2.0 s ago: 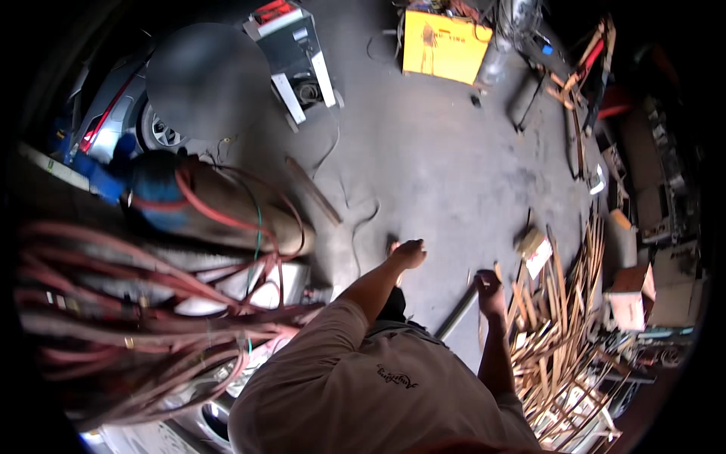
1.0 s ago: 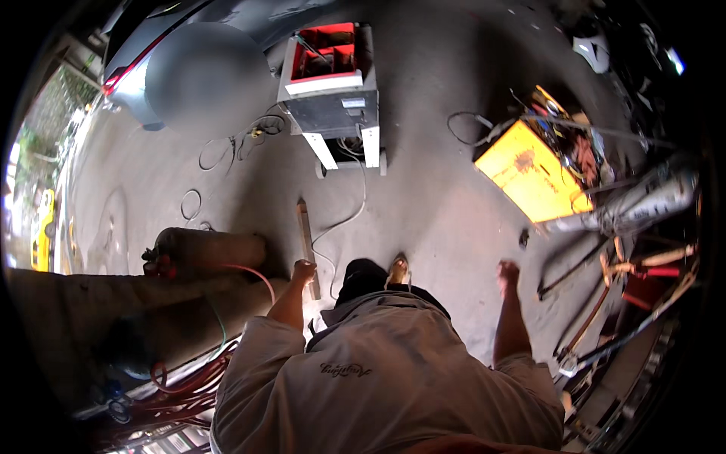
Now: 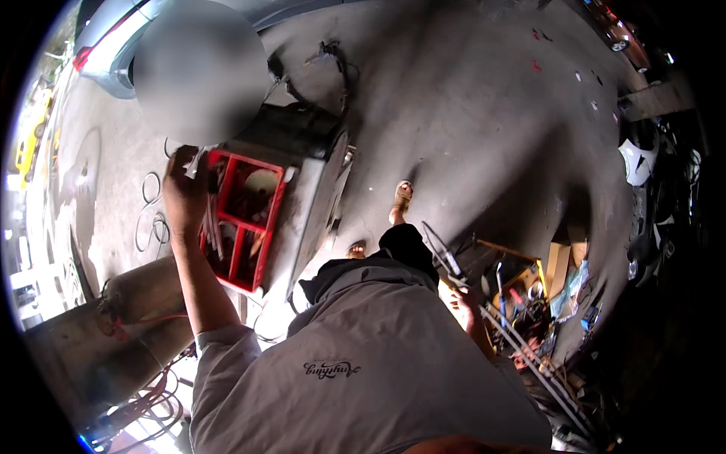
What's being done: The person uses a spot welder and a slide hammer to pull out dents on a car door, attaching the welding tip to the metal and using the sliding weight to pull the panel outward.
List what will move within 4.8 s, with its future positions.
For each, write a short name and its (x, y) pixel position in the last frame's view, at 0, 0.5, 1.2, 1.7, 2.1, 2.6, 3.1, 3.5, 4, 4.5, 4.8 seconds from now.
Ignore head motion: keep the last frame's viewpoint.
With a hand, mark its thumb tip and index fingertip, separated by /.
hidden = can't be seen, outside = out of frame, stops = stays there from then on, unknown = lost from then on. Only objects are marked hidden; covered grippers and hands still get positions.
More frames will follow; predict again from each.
grey spot welding gun with brass nozzle: (330, 49) (330, 49) (330, 49) (330, 49) (330, 49) (330, 49) (329, 61) (329, 33) (360, 4) (345, 8) (347, 9)
ground electrode on thick black cable: (288, 86) (288, 86) (288, 86) (288, 86) (288, 86) (288, 86) (294, 102) (297, 52) (295, 28) (314, 21) (322, 17)
left hand: (201, 161)/(196, 150) (293, 125)/(275, 113) (320, 62)/(309, 65) (348, 103)/(350, 113) (361, 88)/(363, 98) (310, 102)/(308, 110) (298, 107)/(291, 109) (298, 51)/(300, 58) (305, 23)/(302, 27) (321, 18)/(316, 23) (325, 16)/(321, 20)
right hand: (456, 290)/(455, 292) (501, 171)/(502, 176) (470, 68)/(472, 69) (437, 30)/(439, 30) (393, 1)/(393, 2) (358, 45)/(352, 43) (332, 64)/(330, 64) (337, 35)/(331, 31) (359, 9)/(363, 3) (341, 18)/(343, 17) (350, 18)/(349, 11)

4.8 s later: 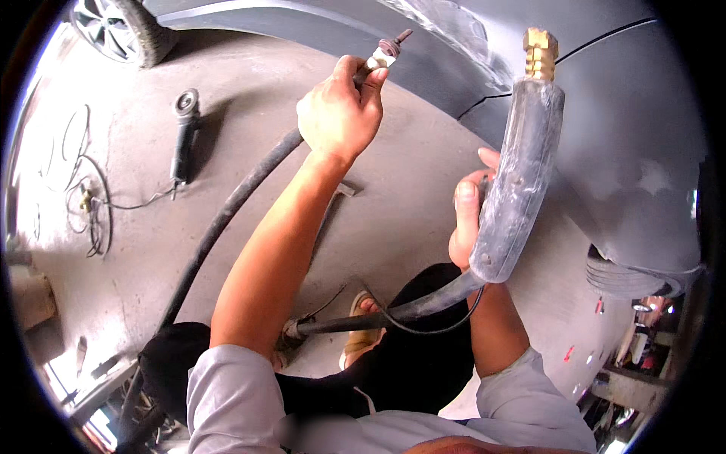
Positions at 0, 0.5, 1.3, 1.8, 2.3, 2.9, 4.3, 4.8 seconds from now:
grey spot welding gun with brass nozzle: (516, 176) (525, 187) (517, 173) (508, 172) (509, 176) (512, 175) (485, 120) (510, 144)
ground electrode on thick black cable: (379, 60) (427, 72) (407, 54) (417, 53) (419, 54) (423, 55) (434, 63) (436, 63)
left hand: (384, 70)/(361, 72) (423, 85)/(401, 87) (409, 64)/(387, 73) (418, 66)/(395, 70) (418, 67)/(397, 78) (428, 69)/(402, 69) (436, 75)/(420, 80) (438, 73)/(424, 76)
right hand: (461, 184)/(489, 152) (478, 197)/(513, 184) (473, 184)/(502, 171) (474, 186)/(494, 165) (476, 188)/(497, 168) (471, 193)/(499, 178) (479, 134)/(473, 130) (461, 159)/(498, 144)

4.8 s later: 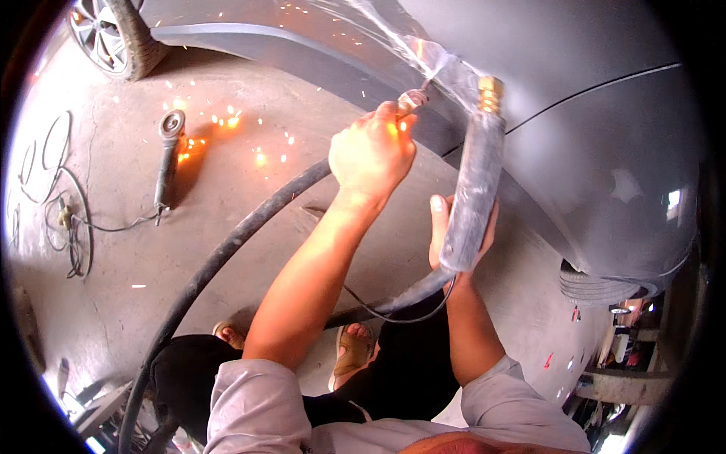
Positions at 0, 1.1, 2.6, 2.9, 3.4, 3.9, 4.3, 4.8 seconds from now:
grey spot welding gun with brass nozzle: (474, 187) hidden hidden hidden hidden hidden hidden outside
ground electrode on thick black cable: (407, 104) hidden hidden hidden hidden hidden (426, 143) (426, 143)

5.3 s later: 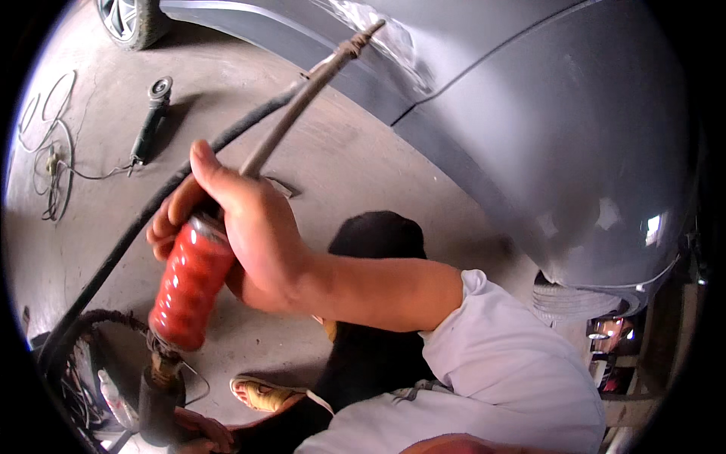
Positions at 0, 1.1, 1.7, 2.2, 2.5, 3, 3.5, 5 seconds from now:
grey spot welding gun with brass nozzle: (161, 403) (197, 412) (195, 418) (190, 418) (200, 420) (197, 431) (199, 423) (197, 430)
slide hammer with red weight: (191, 284) (285, 257) (281, 260) (288, 260) (285, 266) (289, 241) (291, 240) (295, 230)
left hand: (181, 413)/(175, 406) (209, 412)/(190, 396) (215, 416)/(191, 396) (216, 425)/(190, 400) (226, 426)/(196, 397) (175, 423)/(166, 410) (218, 440)/(185, 410) (154, 427)/(167, 421)
right hand: (217, 136)/(186, 209) (307, 135)/(290, 198) (305, 139)/(284, 200) (299, 151)/(295, 184) (305, 135)/(304, 169) (323, 114)/(303, 167) (338, 110)/(326, 168) (343, 96)/(317, 149)

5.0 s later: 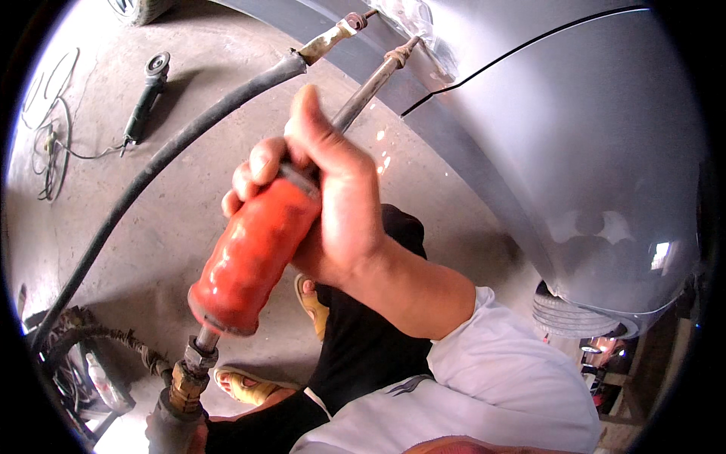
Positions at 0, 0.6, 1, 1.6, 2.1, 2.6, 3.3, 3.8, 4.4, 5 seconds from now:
slide hammer with red weight: (256, 252) (247, 265) (239, 259) (247, 241) (237, 281) (224, 265) (262, 207) (232, 283) (219, 278) (223, 283)
left hand: (133, 416)/(146, 412) (163, 415)/(157, 405) (192, 427)/(186, 418) (191, 435)/(186, 428) (184, 432)/(179, 423) (182, 435)/(175, 423) (180, 423)/(173, 410) (170, 422)/(163, 407) (190, 411)/(174, 396) (167, 431)/(164, 411)
right hand: (330, 79)/(290, 147) (295, 116)/(270, 178) (289, 108)/(258, 177) (313, 78)/(280, 138) (269, 137)/(266, 191) (251, 124)/(259, 181) (312, 59)/(280, 123) (263, 134)/(253, 192) (247, 140)/(254, 190) (253, 122)/(255, 178)

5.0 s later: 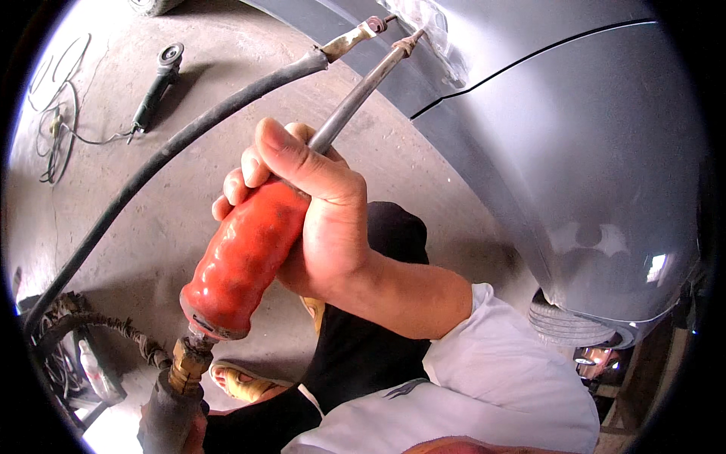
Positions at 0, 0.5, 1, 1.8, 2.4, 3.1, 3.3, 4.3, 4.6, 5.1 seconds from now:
grey spot welding gun with brass nozzle: (170, 411) (159, 411) (170, 412) (194, 409) (177, 404) (171, 406) (176, 403) (184, 404) (200, 412) (168, 399)
slide hammer with red weight: (246, 257) (245, 249) (240, 253) (253, 254) (240, 244) (245, 246) (242, 242) (246, 250) (268, 240) (245, 224)
left hand: (159, 423)/(157, 402) (166, 415)/(163, 396) (174, 416)/(177, 401) (183, 422)/(193, 417) (196, 424)/(202, 425) (177, 421)/(160, 398) (172, 416)/(169, 389) (158, 407)/(168, 376) (176, 423)/(166, 407) (199, 430)/(193, 403)
right hand: (292, 101)/(286, 156) (277, 121)/(295, 169) (281, 119)/(298, 162) (312, 103)/(291, 152) (298, 89)/(272, 136) (324, 90)/(281, 149) (315, 93)/(280, 143) (305, 92)/(270, 151) (346, 79)/(301, 136) (304, 79)/(280, 118)

